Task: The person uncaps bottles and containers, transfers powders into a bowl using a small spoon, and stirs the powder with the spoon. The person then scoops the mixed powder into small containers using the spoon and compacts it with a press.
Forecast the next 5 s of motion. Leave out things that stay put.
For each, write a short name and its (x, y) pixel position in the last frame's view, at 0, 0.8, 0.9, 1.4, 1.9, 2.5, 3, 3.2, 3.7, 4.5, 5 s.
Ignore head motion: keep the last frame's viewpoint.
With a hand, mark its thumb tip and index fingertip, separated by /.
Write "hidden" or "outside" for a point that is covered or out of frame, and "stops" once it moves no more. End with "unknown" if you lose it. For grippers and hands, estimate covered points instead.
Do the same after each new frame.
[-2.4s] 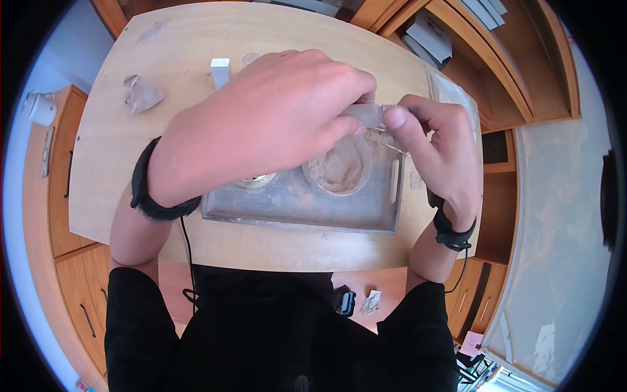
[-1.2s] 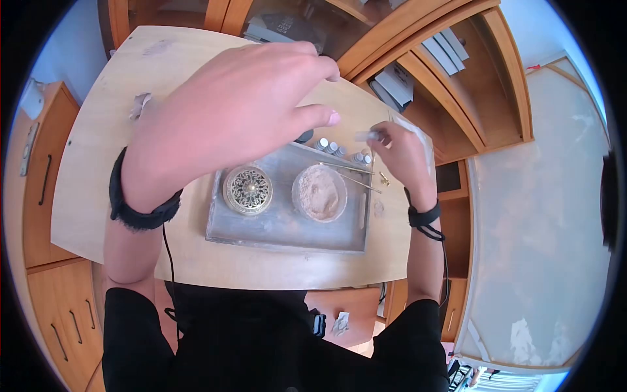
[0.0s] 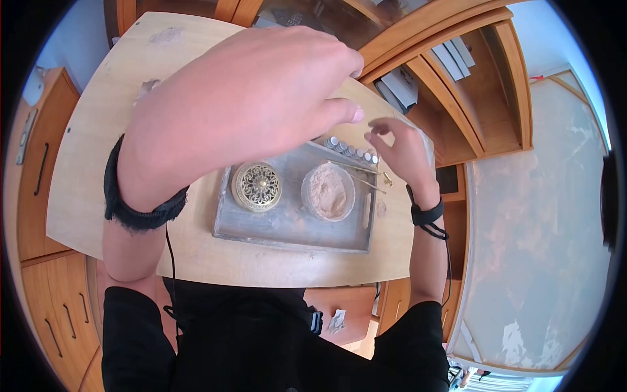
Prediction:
translucent plastic jar: hidden hidden hidden hidden hidden (358, 87) (382, 86) (395, 93) (384, 92) (373, 103) (371, 98)
black jar lid with white liner: hidden (292, 139) (295, 138) (301, 136) (326, 114) (374, 77) (384, 81) (389, 83) (401, 87) (386, 98) (399, 96)
left hand: (343, 112)/(336, 70) (321, 92)/(310, 67) (321, 93)/(312, 66) (323, 94)/(311, 68) (320, 97)/(309, 74) (338, 120)/(330, 75) (365, 105)/(334, 85) (368, 111)/(339, 93) (386, 136)/(348, 106) (363, 133)/(338, 100) (354, 130)/(331, 91)
right hand: (366, 139)/(370, 128) (291, 144)/(286, 124) (293, 143)/(288, 123) (310, 127)/(311, 109) (313, 126)/(318, 113) (376, 65)/(367, 60) (386, 41)/(384, 54) (399, 52)/(394, 66) (428, 91)/(418, 50) (382, 121)/(387, 56) (401, 125)/(398, 70)

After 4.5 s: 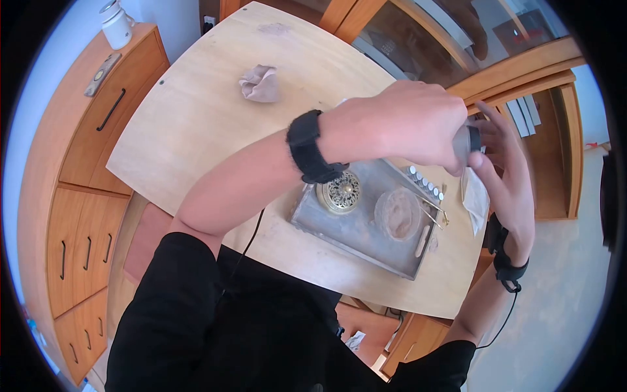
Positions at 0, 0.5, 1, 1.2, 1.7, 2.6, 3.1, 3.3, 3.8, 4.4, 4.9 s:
translucent plastic jar: (460, 144) (461, 140) (459, 128) (458, 133) (468, 156) (424, 170) (409, 184) (396, 194) (403, 189) (387, 213) (388, 212)
black jar lid with white liner: (474, 143) (483, 143) (487, 209) (473, 235) (445, 254) (439, 253) stops
long gold spoon: (428, 214) (428, 214) (428, 214) (428, 214) (428, 214) (428, 214) (425, 215) (442, 211) (464, 202) (448, 214) (438, 212)
left hand: (449, 167)/(434, 135) (444, 163)/(430, 126) (445, 146)/(446, 113) (443, 149)/(465, 121) (453, 181)/(459, 142) (416, 195)/(426, 159) (398, 208)/(414, 174) (387, 213)/(407, 182) (394, 213)/(408, 178) (374, 230)/(395, 200) (376, 231)/(397, 199)
right hand: (465, 161)/(477, 108) (477, 168)/(484, 122) (478, 221)/(495, 202) (466, 243)/(482, 232) (442, 258)/(447, 258) (434, 231)/(441, 223) (435, 227)/(439, 223) (448, 218)/(450, 218) (487, 205)/(475, 201) (466, 210)/(456, 209) (458, 206)/(446, 206)

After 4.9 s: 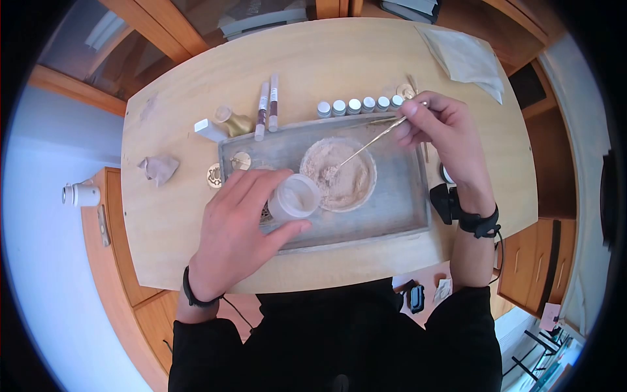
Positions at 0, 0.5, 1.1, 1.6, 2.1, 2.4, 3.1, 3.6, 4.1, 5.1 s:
long gold spoon: (377, 138) (385, 139) (378, 140) (390, 136) (387, 141) (377, 153) (380, 149) (394, 133) (391, 144) (383, 153)
right hand: (404, 104)/(394, 116) (430, 117)/(416, 115) (402, 113)/(393, 121) (418, 120)/(408, 120) (410, 115)/(401, 121) (403, 144)/(393, 138) (409, 122)/(399, 125) (401, 119)/(398, 119) (417, 120)/(409, 119) (410, 127)/(401, 125)

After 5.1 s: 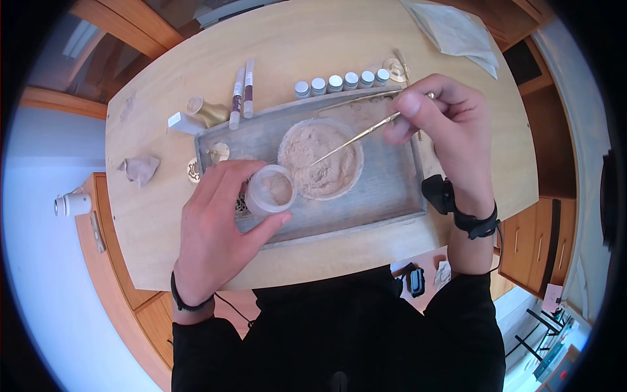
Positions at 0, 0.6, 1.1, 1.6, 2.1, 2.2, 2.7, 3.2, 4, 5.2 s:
long gold spoon: (366, 132) (364, 132) (358, 143) (365, 137) (353, 150) (362, 141) (359, 136) (364, 132) (368, 124) (370, 128)
right hand: (397, 101)/(387, 99) (374, 110)/(371, 113) (397, 119)/(388, 113) (372, 118)/(374, 124) (389, 129)/(384, 121) (405, 122)/(397, 113) (369, 124)/(367, 125) (379, 107)/(372, 115) (377, 103)/(372, 110) (397, 84)/(383, 106)

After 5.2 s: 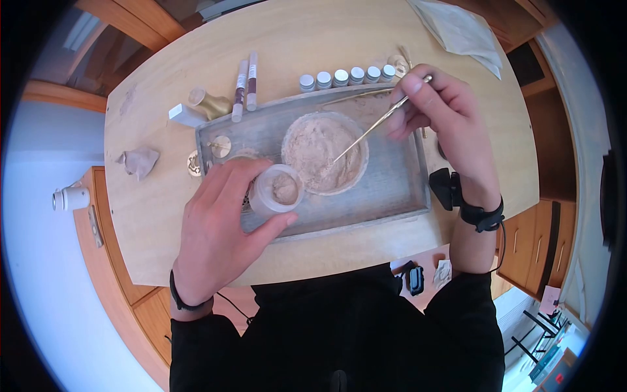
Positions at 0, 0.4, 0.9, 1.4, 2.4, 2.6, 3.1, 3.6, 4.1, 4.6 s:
translucent plastic jar: (277, 190) (278, 189) (278, 188) (272, 174) (265, 159) (266, 158) (265, 149) (266, 153) (270, 152) (272, 147)
long gold spoon: (377, 122) (363, 126) (371, 125) (372, 103) (327, 86) (343, 76) (340, 68) (341, 92) (326, 79) (372, 81)
left hand: (282, 217)/(268, 170) (283, 216)/(269, 168) (282, 216)/(269, 168) (275, 204)/(263, 152) (255, 188)/(253, 143) (257, 189)/(251, 144) (255, 179)/(248, 133) (257, 179)/(251, 136) (263, 180)/(253, 135) (266, 171)/(249, 133)
right hand: (406, 79)/(390, 101) (420, 92)/(391, 104) (397, 83)/(382, 103) (433, 63)/(405, 82) (334, 41)/(337, 66) (357, 16)/(353, 44) (378, 4)/(362, 30) (346, 45)/(347, 67) (370, 18)/(355, 42) (403, 38)/(391, 58)

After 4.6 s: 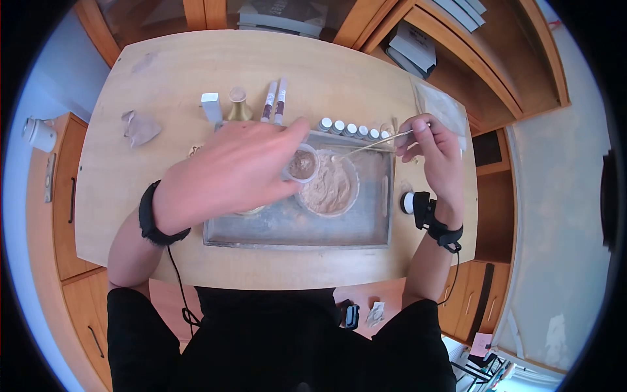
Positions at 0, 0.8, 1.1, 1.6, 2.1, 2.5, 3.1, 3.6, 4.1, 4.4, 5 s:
long gold spoon: (380, 142) (369, 150) (377, 156) (377, 155) (382, 157) (362, 171) (381, 162) (367, 169) (378, 159) (367, 161) (364, 154)
left hand: (287, 182)/(287, 147) (303, 182)/(303, 142) (302, 183)/(303, 144) (299, 184)/(304, 143) stops
right hand: (413, 121)/(398, 131) (424, 136)/(401, 142) (418, 130)/(400, 140) (419, 129)/(398, 139) (439, 129)/(415, 136) (397, 137)/(381, 150) (431, 129)/(405, 137) (406, 136)/(386, 150) (433, 127)/(406, 136) (396, 136)/(379, 150) (422, 125)/(393, 137)

